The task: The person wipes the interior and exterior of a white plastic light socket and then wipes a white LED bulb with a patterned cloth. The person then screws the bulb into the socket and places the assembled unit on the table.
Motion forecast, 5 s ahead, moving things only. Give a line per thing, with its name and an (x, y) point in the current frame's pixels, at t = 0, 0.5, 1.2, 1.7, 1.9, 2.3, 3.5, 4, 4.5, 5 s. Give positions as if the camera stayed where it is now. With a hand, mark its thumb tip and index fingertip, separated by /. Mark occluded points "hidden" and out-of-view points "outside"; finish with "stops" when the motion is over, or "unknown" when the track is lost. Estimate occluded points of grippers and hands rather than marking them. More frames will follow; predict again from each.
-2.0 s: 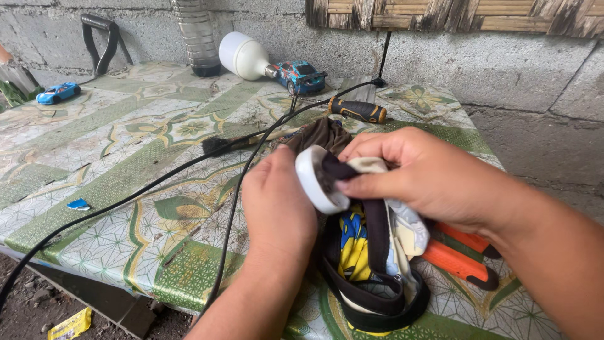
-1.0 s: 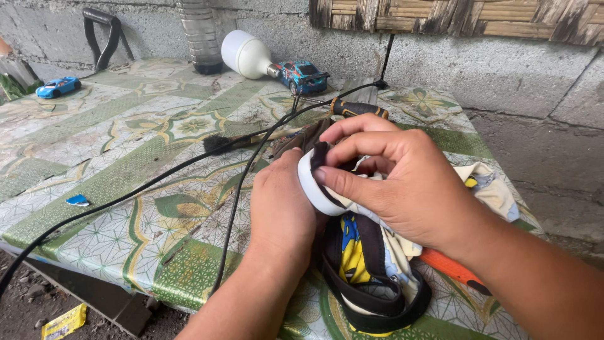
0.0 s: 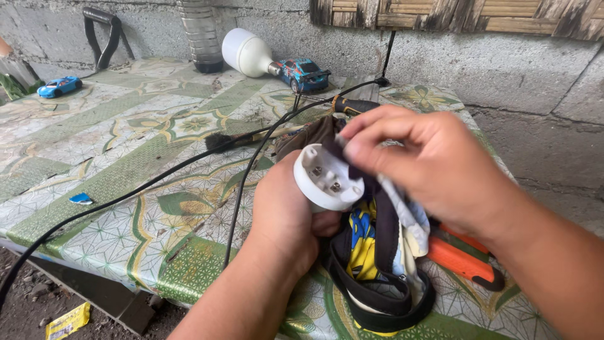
white plastic light socket: (326, 179) (336, 193) (331, 192) (330, 181) (309, 177) (316, 182) (323, 185) (313, 184) (317, 186) (312, 186)
patterned cloth with dark trim: (382, 246) (382, 256) (382, 258) (383, 233) (377, 260) (375, 261) (381, 252) (375, 251) (373, 253) (374, 257)
left hand: (312, 151)/(323, 164) (321, 153)/(344, 165) (324, 161)/(337, 170) (320, 156)/(331, 171) (303, 153)/(319, 163) (303, 157)/(317, 169) (301, 164)/(323, 174) (304, 161)/(326, 170) (302, 165)/(325, 176) (298, 160)/(321, 167)
right hand: (357, 153)/(344, 150) (332, 175)/(327, 153) (335, 180)/(328, 154) (366, 120)/(360, 125) (327, 169)/(314, 160) (338, 173)/(332, 171) (348, 178)/(343, 189) (339, 205)/(330, 197) (339, 185)/(333, 198) (341, 225)/(340, 209)

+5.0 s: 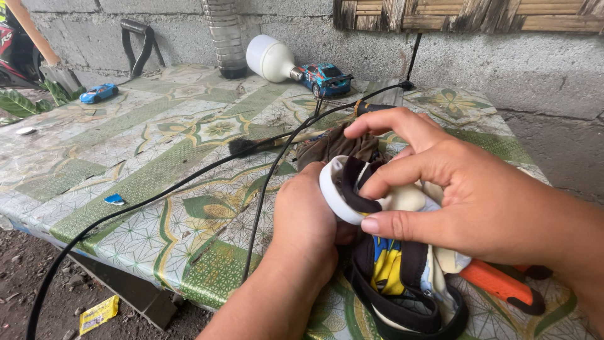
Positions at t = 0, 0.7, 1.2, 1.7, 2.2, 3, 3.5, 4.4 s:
white plastic light socket: (338, 192) (330, 181) (347, 140) (342, 171) (330, 154) (339, 167) (347, 171) (371, 196)
patterned cloth with dark trim: (404, 267) (405, 259) (404, 239) (411, 228) (407, 239) (411, 237) (406, 238) (418, 261)
left hand: (325, 166)/(348, 173) (331, 163)/(345, 167) (329, 121)/(360, 174) (366, 152)/(370, 177) (329, 145)/(351, 158) (344, 140)/(366, 163) (309, 129)/(351, 176) (348, 148)/(358, 197)
right hand: (370, 233)/(368, 216) (372, 218)/(376, 215) (376, 164)/(378, 158) (382, 162)/(372, 140) (376, 168)/(370, 151) (393, 165)/(386, 147) (396, 148)/(370, 149) (396, 196)/(396, 188)

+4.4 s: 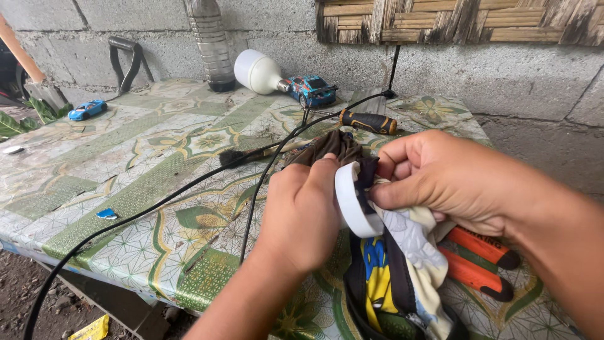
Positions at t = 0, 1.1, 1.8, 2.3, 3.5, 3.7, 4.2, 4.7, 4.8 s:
white plastic light socket: (353, 200) (317, 167) (318, 166) (305, 164) (319, 149) (315, 153) (300, 196) (302, 162) (301, 175)
patterned cloth with dark trim: (400, 260) (397, 250) (394, 255) (387, 257) (390, 276) (389, 279) (391, 273) (384, 270) (384, 266)
left hand: (329, 156)/(341, 201) (283, 134)/(309, 179) (315, 163)/(319, 174) (313, 144)/(321, 165) (299, 121)/(293, 147) (290, 133)/(287, 155) (301, 159)/(324, 190) (277, 140)/(304, 158) (293, 149)/(313, 164)
right hand: (378, 199)/(378, 192) (357, 182)/(339, 170) (343, 194)/(338, 167) (325, 186)/(336, 160) (333, 189)/(326, 176) (322, 189)/(317, 184) (343, 216)/(322, 201) (316, 202)/(321, 172) (327, 209)/(326, 179)

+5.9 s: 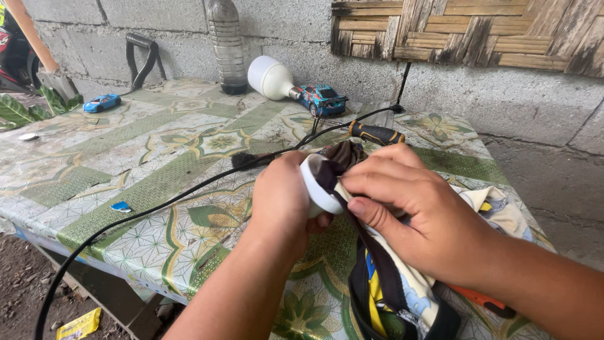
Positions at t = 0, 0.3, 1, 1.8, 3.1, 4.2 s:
white plastic light socket: (318, 187) (319, 186) (338, 195) (354, 186) (348, 161) (387, 165)
patterned cloth with dark trim: (394, 276) (393, 272) (395, 267) (397, 251) (394, 240) (404, 244)
left hand: (301, 160)/(326, 170) (303, 156)/(328, 168) (324, 149)/(345, 171) (326, 135)/(330, 151) (329, 121)/(341, 133) (421, 179)/(398, 148)
right hand: (350, 210)/(343, 188) (351, 219)/(343, 194) (352, 204)/(352, 198) (364, 185)/(352, 173) (395, 146)/(388, 158) (409, 140)/(389, 148)

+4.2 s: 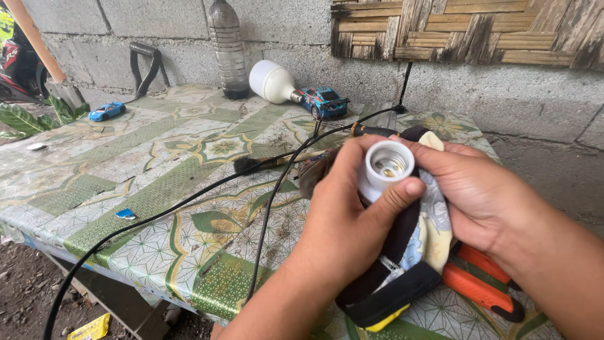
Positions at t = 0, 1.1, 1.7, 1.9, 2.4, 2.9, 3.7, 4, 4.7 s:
white plastic light socket: (385, 169) (341, 163) (330, 162) (347, 161) (361, 166) (376, 160) (379, 175) (354, 168) (335, 166)
patterned cloth with dark trim: (406, 247) (391, 236) (383, 258) (391, 244) (390, 244) (398, 234) (403, 245) (392, 245) (393, 240)
left hand: (420, 183)/(396, 151) (366, 151)/(323, 125) (356, 151)/(306, 124) (377, 156)/(327, 113) (389, 168)/(334, 97) (379, 164)/(378, 130) (396, 195)/(381, 161) (363, 173)/(348, 142) (367, 164)/(336, 145)
right hand: (407, 142)/(387, 150) (415, 127)/(384, 129) (370, 180)/(361, 153) (383, 158)/(377, 146) (400, 152)/(379, 152) (405, 133)/(396, 128) (396, 146)/(384, 148) (387, 163)/(373, 148) (400, 145)/(389, 145)

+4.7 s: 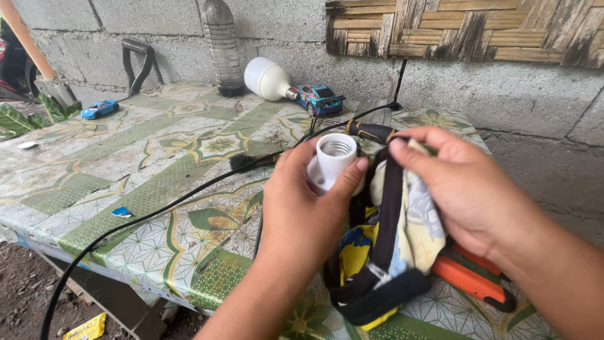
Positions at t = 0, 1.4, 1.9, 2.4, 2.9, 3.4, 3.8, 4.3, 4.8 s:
white plastic light socket: (333, 162) (349, 147) (421, 128) (416, 140) (412, 146) (411, 198) (417, 168) (390, 209) (411, 166)
patterned cloth with dark trim: (390, 236) (392, 232) (387, 240) (375, 216) (400, 226) (381, 237) (394, 250) (371, 244) (388, 237)
left hand: (365, 160)/(334, 142) (349, 144)/(355, 124) (371, 186)/(364, 188) (352, 150)/(357, 141) (398, 156)/(399, 166) (394, 154)/(387, 182) (406, 196)/(403, 173) (384, 158)/(385, 184) (398, 179)/(395, 177)
right hand: (397, 142)/(386, 142) (420, 130)/(401, 127) (449, 125)/(409, 130) (429, 146)/(394, 142) (424, 147)/(401, 146) (413, 168)/(388, 159) (420, 166)/(401, 161) (392, 180)/(382, 181) (414, 170)/(391, 165)

